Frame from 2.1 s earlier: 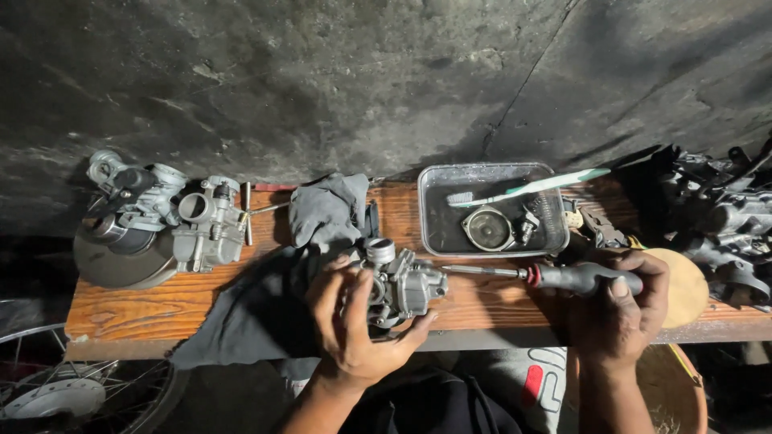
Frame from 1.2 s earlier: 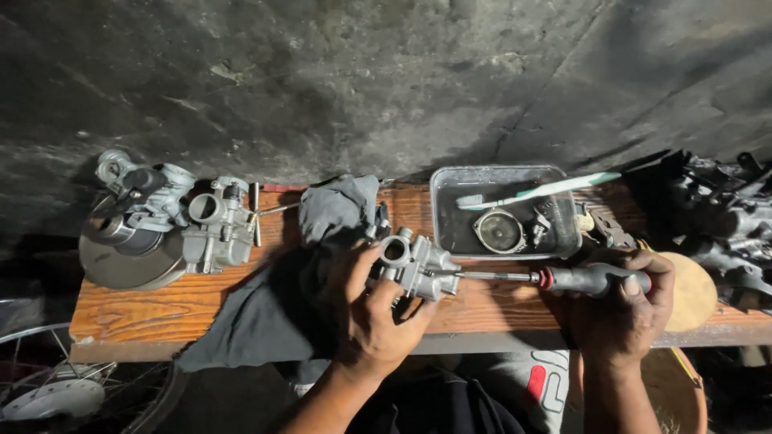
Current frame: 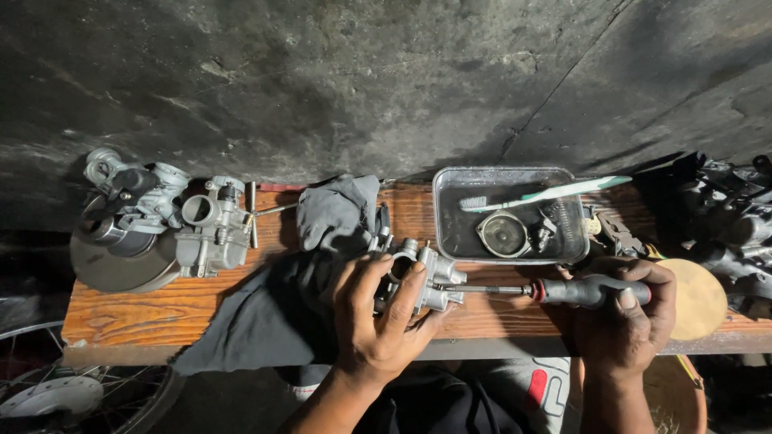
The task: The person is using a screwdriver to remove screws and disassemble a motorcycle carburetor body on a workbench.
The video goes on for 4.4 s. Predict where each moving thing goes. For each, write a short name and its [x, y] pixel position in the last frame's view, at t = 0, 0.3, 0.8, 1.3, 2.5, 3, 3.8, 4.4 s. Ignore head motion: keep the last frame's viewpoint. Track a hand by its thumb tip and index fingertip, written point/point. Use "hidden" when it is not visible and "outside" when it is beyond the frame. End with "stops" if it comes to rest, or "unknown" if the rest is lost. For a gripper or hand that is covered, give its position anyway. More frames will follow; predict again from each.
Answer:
right hand: [627, 298]/[626, 280] [628, 302]/[631, 283] [633, 327]/[642, 307] [629, 307]/[627, 284] [614, 309]/[617, 273] [630, 314]/[620, 275] [626, 304]/[611, 281] [619, 317]/[615, 277]

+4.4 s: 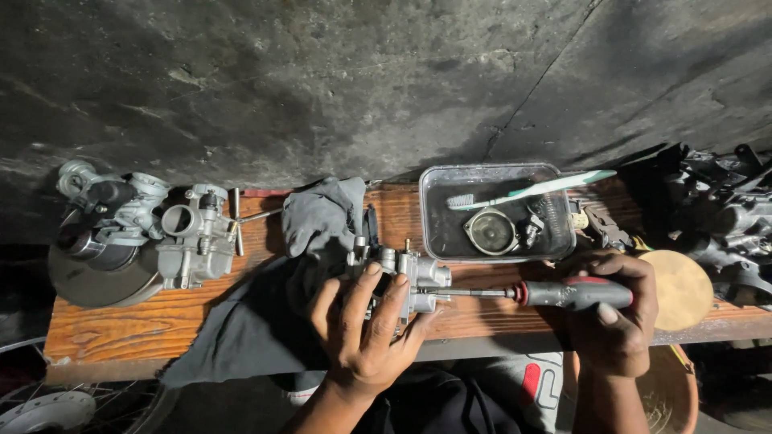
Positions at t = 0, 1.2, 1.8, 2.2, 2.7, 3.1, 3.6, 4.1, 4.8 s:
right hand: [608, 313]/[603, 271] [612, 291]/[599, 277] [602, 297]/[601, 275] [615, 303]/[594, 276] [614, 293]/[601, 273] [606, 309]/[610, 268] [617, 297]/[609, 273] [601, 304]/[599, 267] [597, 303]/[600, 266]

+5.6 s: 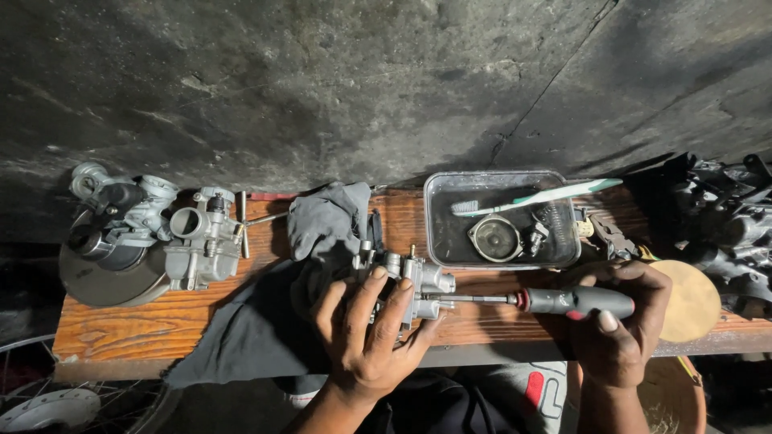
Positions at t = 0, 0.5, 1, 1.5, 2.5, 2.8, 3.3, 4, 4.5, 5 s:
left hand: [443, 312]/[406, 290] [439, 311]/[405, 290] [438, 313]/[383, 294] [440, 312]/[389, 294] [443, 312]/[392, 291] [441, 312]/[396, 293] [440, 313]/[401, 293] stops
right hand: [606, 317]/[621, 278] [617, 310]/[610, 272] [614, 305]/[608, 279] [603, 306]/[608, 273] [610, 308]/[614, 278] [611, 313]/[613, 272] [621, 308]/[607, 280] [623, 315]/[610, 286] [615, 307]/[616, 279] [622, 312]/[613, 277]

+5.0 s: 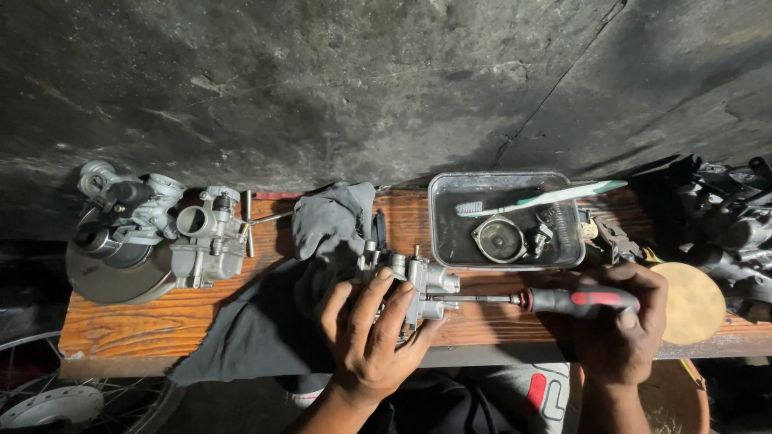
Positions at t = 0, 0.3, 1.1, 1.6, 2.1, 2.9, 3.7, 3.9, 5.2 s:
right hand: [626, 314]/[617, 279] [613, 308]/[615, 282] [609, 314]/[620, 277] [632, 314]/[609, 286] [614, 311]/[613, 282] [610, 308]/[614, 280] [611, 306]/[610, 279] [625, 309]/[609, 281] [609, 302]/[613, 277]

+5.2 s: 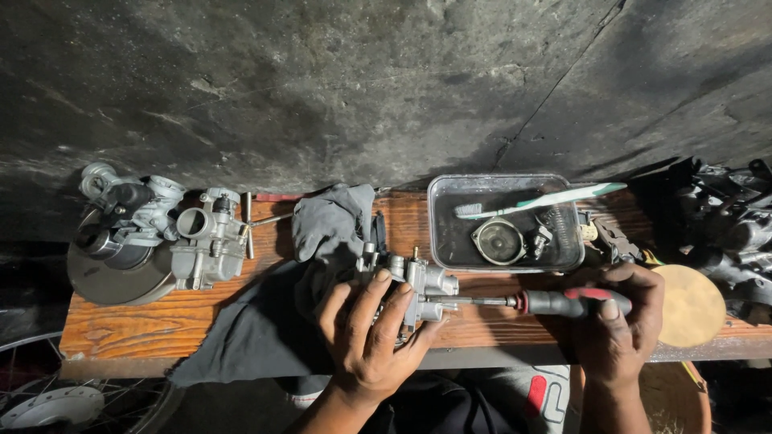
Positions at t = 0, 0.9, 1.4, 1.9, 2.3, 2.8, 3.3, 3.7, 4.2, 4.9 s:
silver carburetor body: [401, 294] [401, 294] [399, 294] [400, 294] [399, 294] [398, 294] [397, 294] [406, 301] [408, 293] [415, 311]
red and gray screwdriver: [538, 301] [538, 304] [537, 304] [537, 302] [536, 304] [536, 307] [541, 305] [564, 291] [552, 288] [545, 286]
left hand: [443, 314]/[406, 296] [443, 314]/[407, 297] [442, 314]/[403, 295] [445, 314]/[405, 295] [444, 312]/[403, 293] [445, 310]/[404, 290] [446, 312]/[401, 290] [452, 331]/[415, 297] [440, 325]/[352, 255] [436, 330]/[427, 296]
right hand: [608, 304]/[612, 279] [607, 308]/[607, 281] [611, 316]/[601, 285] [605, 308]/[606, 286] [607, 310]/[595, 293] [607, 310]/[588, 294] [601, 317]/[595, 296] [625, 314]/[616, 289] [615, 310]/[608, 283] [605, 306]/[601, 282]

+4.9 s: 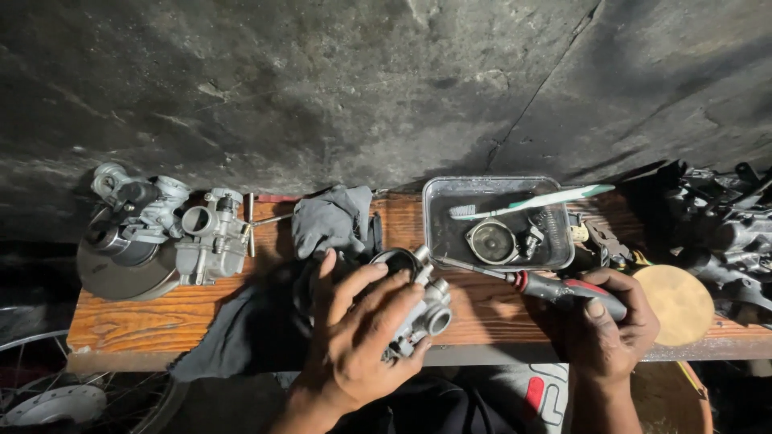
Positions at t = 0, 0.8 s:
red and gray screwdriver: [536, 285] [508, 285]
left hand: [426, 324]/[416, 288] [416, 322]/[433, 320]
right hand: [592, 303]/[589, 281] [560, 305]/[564, 281]

